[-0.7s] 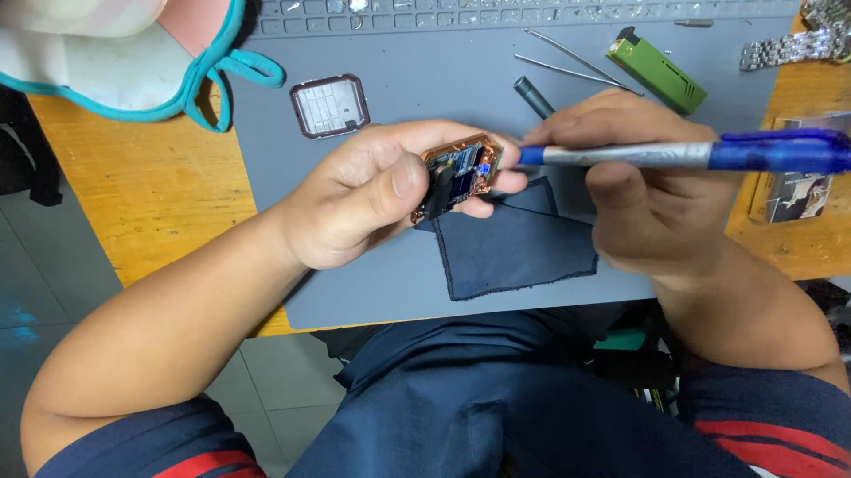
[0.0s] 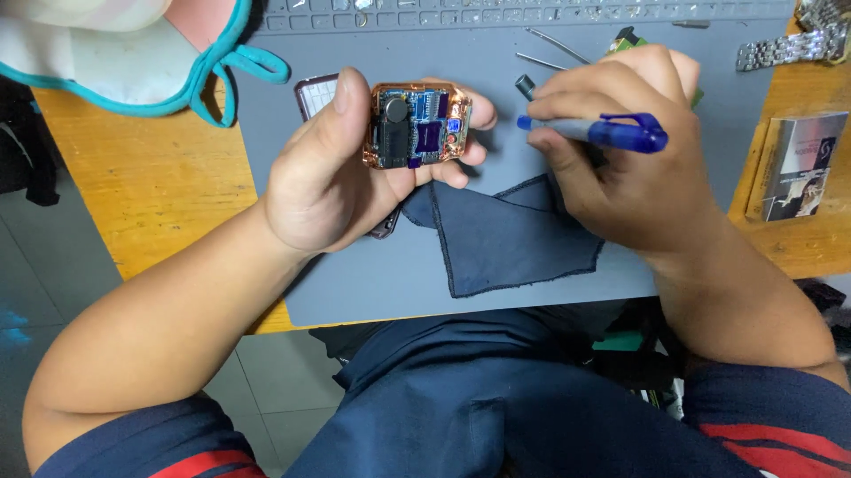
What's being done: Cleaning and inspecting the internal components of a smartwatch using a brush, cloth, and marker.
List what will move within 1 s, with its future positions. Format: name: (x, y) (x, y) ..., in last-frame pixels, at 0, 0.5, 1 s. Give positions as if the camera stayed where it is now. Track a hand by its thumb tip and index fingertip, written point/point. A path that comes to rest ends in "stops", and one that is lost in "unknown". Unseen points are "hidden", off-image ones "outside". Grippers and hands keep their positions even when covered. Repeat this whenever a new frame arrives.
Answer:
translucent blue marker cap: (630, 133) (583, 119) (481, 92)
left hand: (355, 80)/(477, 104) (373, 112)/(471, 101) (374, 131)/(466, 97)
right hand: (535, 132)/(533, 112) (585, 135)/(572, 116) (534, 188)/(609, 38)

